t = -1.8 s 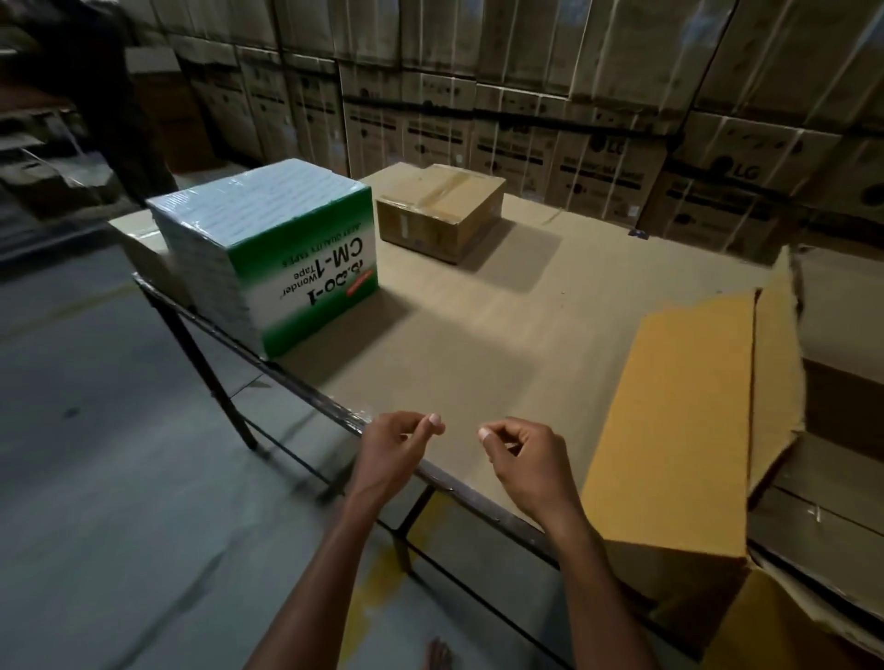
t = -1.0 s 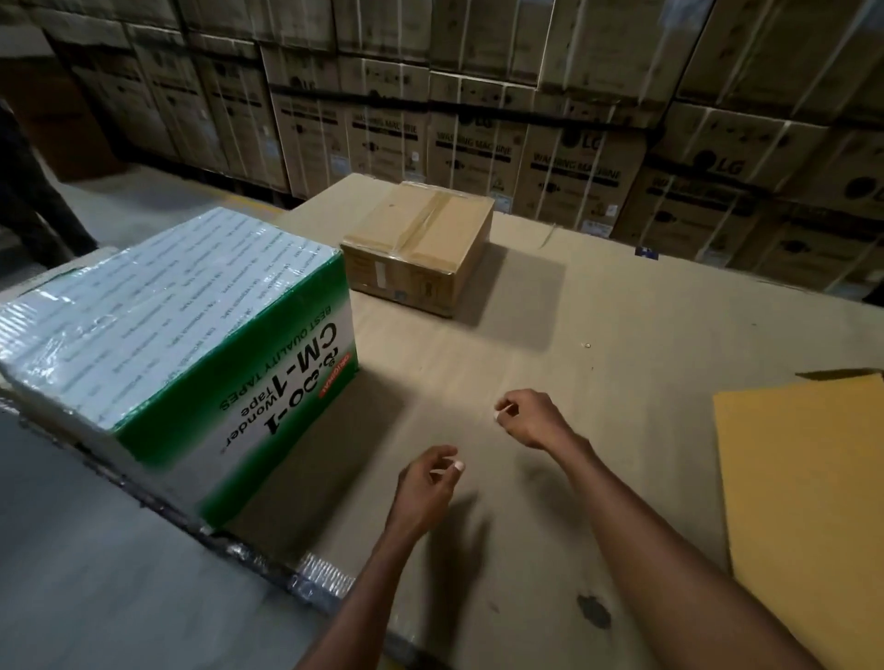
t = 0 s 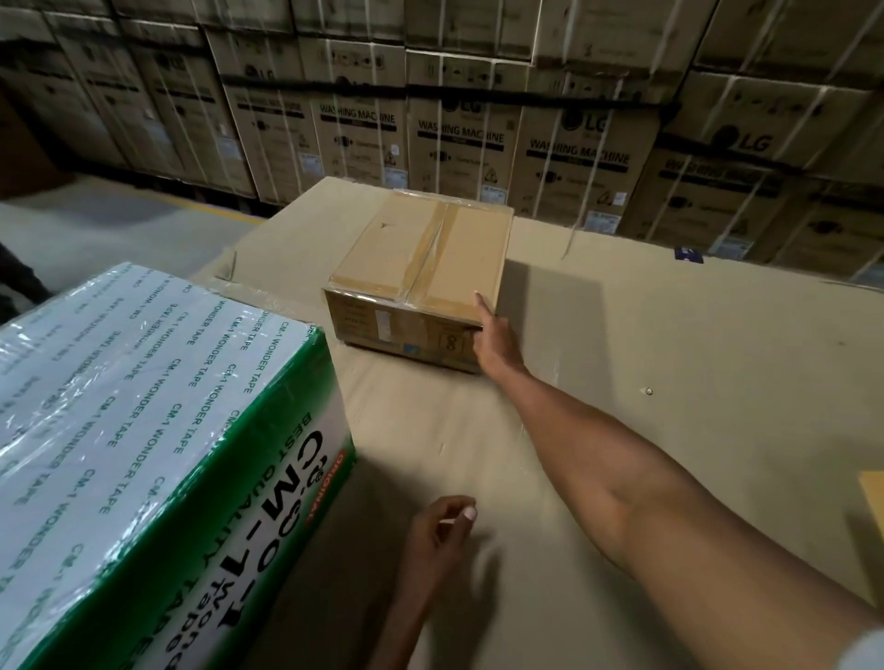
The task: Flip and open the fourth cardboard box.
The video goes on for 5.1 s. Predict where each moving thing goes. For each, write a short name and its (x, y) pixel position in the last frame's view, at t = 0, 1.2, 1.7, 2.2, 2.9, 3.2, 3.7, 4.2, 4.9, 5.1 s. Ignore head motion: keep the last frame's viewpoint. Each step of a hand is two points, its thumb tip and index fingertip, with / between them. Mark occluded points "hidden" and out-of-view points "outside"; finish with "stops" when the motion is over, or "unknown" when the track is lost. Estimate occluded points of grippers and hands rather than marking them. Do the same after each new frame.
small brown cardboard box: (418, 280) (541, 346) (655, 352) (730, 519) (678, 631) (651, 640) outside outside outside outside
left hand: (468, 510)/(476, 505) (465, 401)/(420, 366) (547, 404)/(469, 306) (637, 436)/(523, 327) (619, 478)/(550, 406) (596, 523)/(550, 454) (709, 641)/(672, 582) outside/(848, 647) outside outside
right hand: (483, 336)/(477, 295) (625, 416)/(653, 397) outside/(879, 333) outside outside (794, 535)/(844, 523) outside/(778, 660) outside outside outside

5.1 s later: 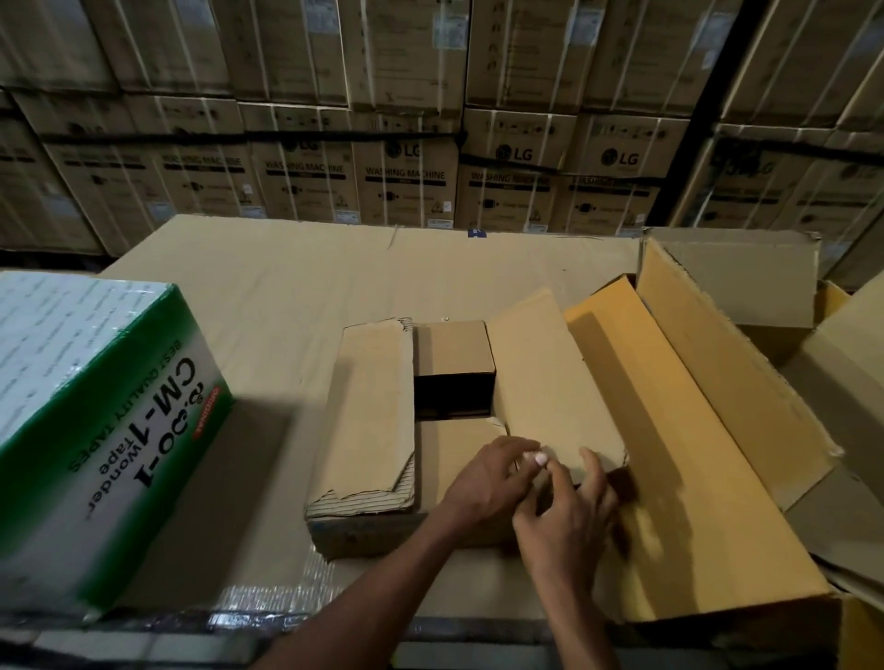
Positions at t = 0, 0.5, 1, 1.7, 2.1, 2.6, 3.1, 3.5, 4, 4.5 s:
small brown cardboard box: (445, 435) (435, 432) (429, 433) (414, 425) (414, 431) (408, 448) (416, 463) (419, 457) (421, 450) (415, 442)
left hand: (545, 453)/(540, 451) (444, 438)/(451, 428) (432, 421)/(409, 393) (323, 444)/(309, 431) (385, 445)/(372, 401) (376, 412)/(367, 406) (411, 553)/(399, 544) (417, 520)/(403, 524) (406, 434)/(400, 415) (382, 373)/(371, 324)
right hand: (528, 493)/(541, 464) (431, 388)/(432, 390) (395, 366)/(381, 376) (315, 460)/(302, 450) (434, 422)/(437, 398) (445, 392)/(445, 392) (452, 574)/(439, 531) (442, 528)/(437, 515) (429, 444)/(433, 406) (430, 381)/(433, 326)

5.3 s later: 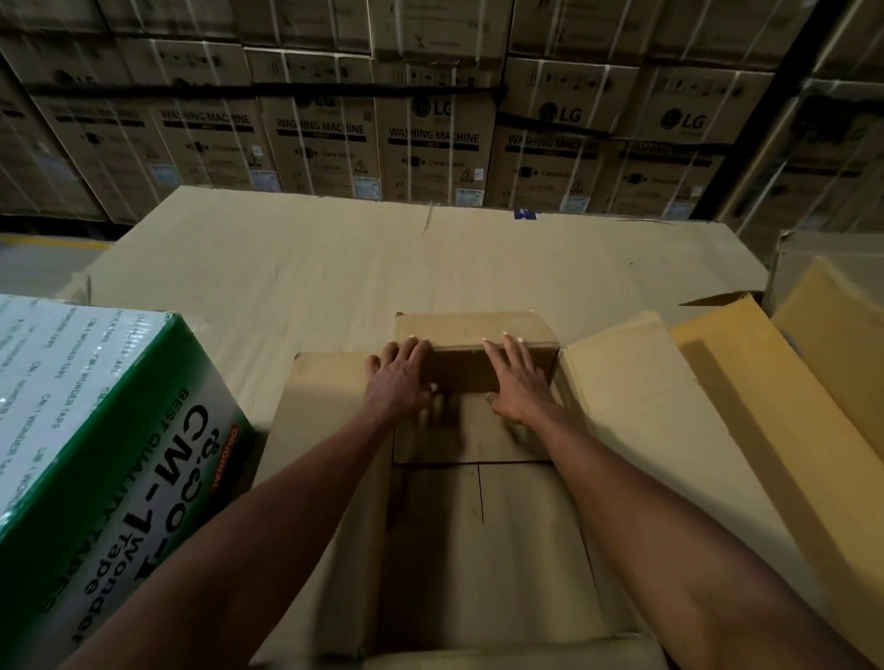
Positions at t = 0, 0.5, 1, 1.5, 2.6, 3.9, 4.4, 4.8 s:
small brown cardboard box: (477, 490) (492, 510) (514, 555) (497, 579) (504, 567) outside hidden hidden
left hand: (437, 390)/(428, 343) (461, 483)/(449, 473) (496, 592)/(489, 587) (382, 557)/(377, 528) (396, 471)/(367, 512) outside unknown
right hand: (491, 397)/(488, 338) (539, 460)/(555, 398) (702, 500)/(696, 453) (620, 517)/(600, 463) (622, 472)/(610, 461) outside unknown

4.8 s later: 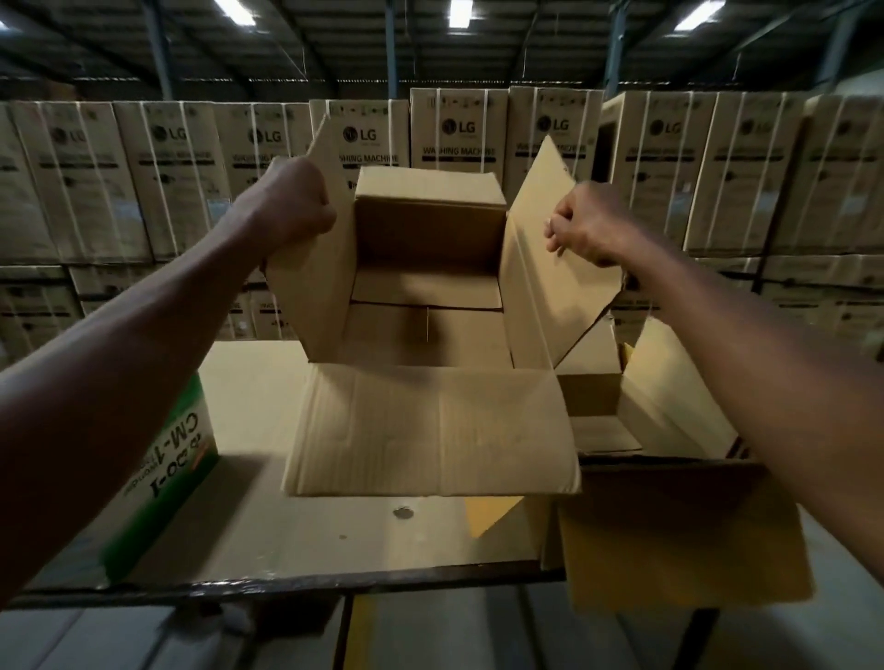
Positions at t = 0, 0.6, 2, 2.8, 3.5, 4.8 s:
small brown cardboard box: (431, 318) (644, 248) (635, 383) (622, 407) (625, 406) (617, 394)
left hand: (329, 210)/(318, 216) (560, 142)/(546, 142) (560, 339)/(565, 340) (545, 385)/(548, 388) (543, 385)/(545, 392) (426, 530)/(434, 533)
right hand: (549, 220)/(550, 236) (763, 153)/(761, 164) (682, 334)/(685, 345) (666, 379)/(676, 389) (689, 385)/(692, 390) (493, 480)/(479, 474)

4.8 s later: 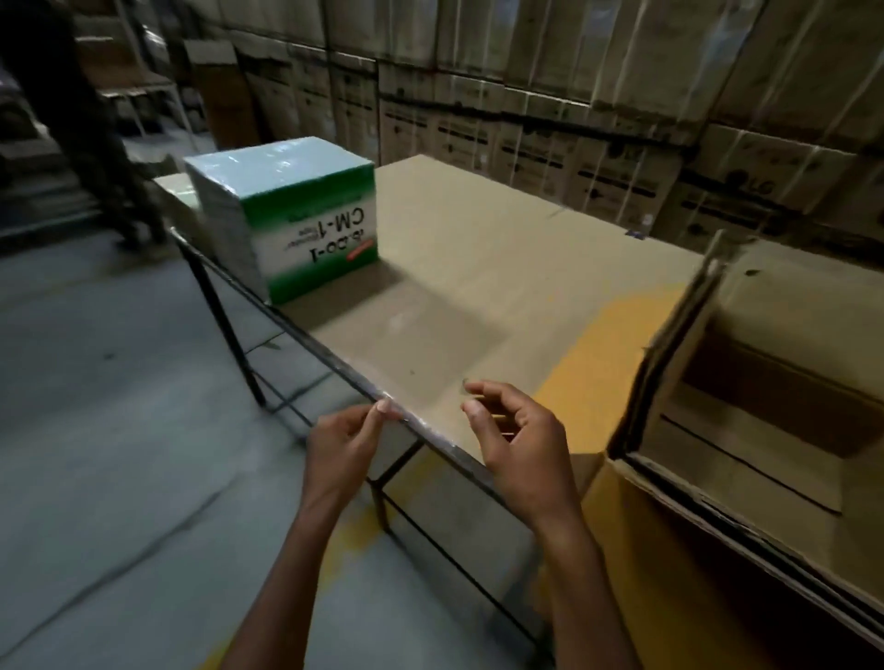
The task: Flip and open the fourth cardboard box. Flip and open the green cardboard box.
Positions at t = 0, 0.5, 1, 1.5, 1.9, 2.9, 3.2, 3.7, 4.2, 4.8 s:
green and white CM-1 tape box: (283, 218) (283, 218) (283, 218) (283, 218) (285, 211) (355, 233) (367, 244) (377, 254) (410, 260) (428, 268)
left hand: (388, 401)/(402, 410) (237, 360)/(251, 372) (201, 255)/(211, 255) (187, 180)/(170, 168) (196, 170)/(207, 177) (245, 199)/(260, 194) (268, 214)/(281, 213) (266, 226)/(289, 231) (305, 219)/(317, 187) (372, 254)/(392, 227)
right hand: (473, 402)/(464, 385) (283, 356)/(279, 349) (253, 254)/(256, 248) (234, 179)/(259, 175) (252, 189)/(270, 180) (345, 228)/(367, 236) (340, 209)/(375, 227) (367, 245)/(389, 249) (422, 304)/(429, 308) (434, 252)/(444, 248)

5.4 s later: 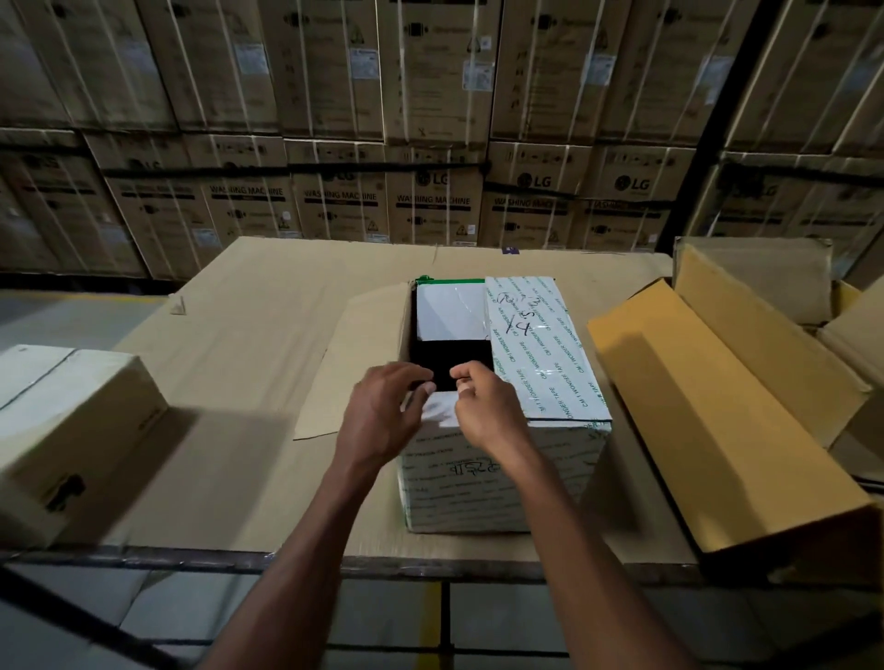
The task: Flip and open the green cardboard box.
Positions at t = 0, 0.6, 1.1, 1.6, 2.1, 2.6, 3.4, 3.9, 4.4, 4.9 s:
left hand: (429, 384)/(430, 377) (400, 393)/(400, 371) (405, 380)/(395, 372) (495, 373)/(485, 391) (476, 309)/(463, 317) (455, 387)/(456, 405) (465, 385)/(462, 384) (447, 355)/(434, 336) (439, 363)/(428, 341) (412, 361)/(407, 336)
right hand: (465, 389)/(450, 373) (477, 338)/(482, 325) (599, 379)/(598, 371) (579, 372)/(576, 368) (616, 320)/(599, 323) (601, 365)/(564, 377) (480, 397)/(485, 362) (481, 363)/(487, 309) (479, 313)/(478, 265) (496, 300)/(504, 268)

